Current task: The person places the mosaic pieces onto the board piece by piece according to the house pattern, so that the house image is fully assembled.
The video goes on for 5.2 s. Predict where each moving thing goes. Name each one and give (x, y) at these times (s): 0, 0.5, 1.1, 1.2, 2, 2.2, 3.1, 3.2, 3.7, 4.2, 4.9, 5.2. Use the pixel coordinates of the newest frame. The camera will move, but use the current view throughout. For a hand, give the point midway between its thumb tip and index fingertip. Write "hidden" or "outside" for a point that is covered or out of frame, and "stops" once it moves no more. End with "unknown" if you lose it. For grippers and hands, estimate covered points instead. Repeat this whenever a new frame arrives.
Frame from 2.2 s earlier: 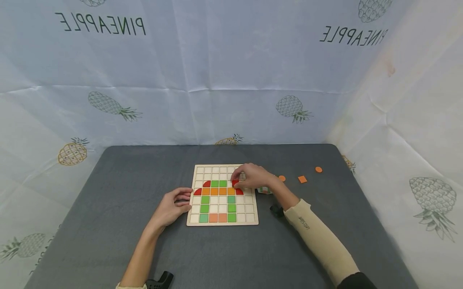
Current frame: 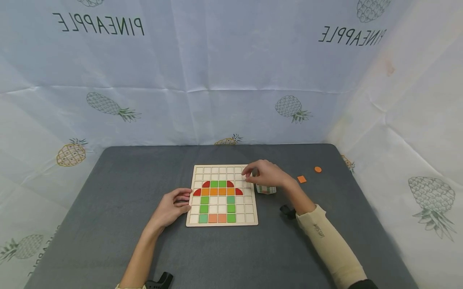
orange square tile: (302, 179) (302, 179) (302, 179) (302, 179) (298, 179) (287, 175) (227, 176) (225, 176) stops
right hand: (244, 179) (268, 177) (294, 181) (297, 182) (297, 181) (286, 178) (224, 178) (222, 179) (221, 180) (223, 179) (262, 173) (278, 176)

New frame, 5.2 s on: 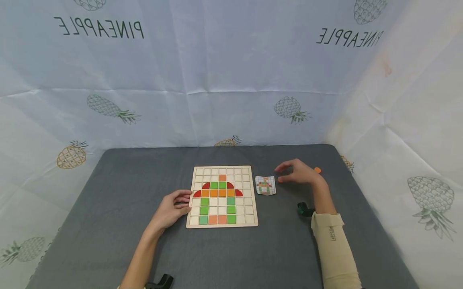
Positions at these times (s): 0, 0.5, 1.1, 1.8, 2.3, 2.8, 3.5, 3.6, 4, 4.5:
orange round tile: (281, 180) (281, 180) (275, 172) (231, 172) (223, 172) stops
right hand: (278, 177) (280, 182) (274, 174) (229, 174) (221, 173) (220, 174) (235, 169) (244, 167) (291, 163) (317, 173)

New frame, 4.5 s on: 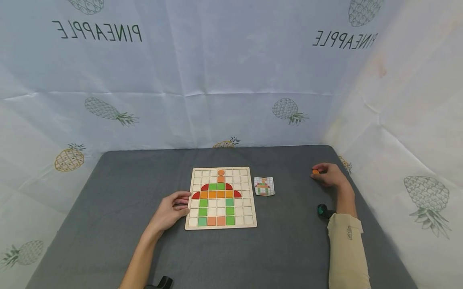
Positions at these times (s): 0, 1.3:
orange round tile: (315, 173) (264, 163)
right hand: (314, 173) (264, 165)

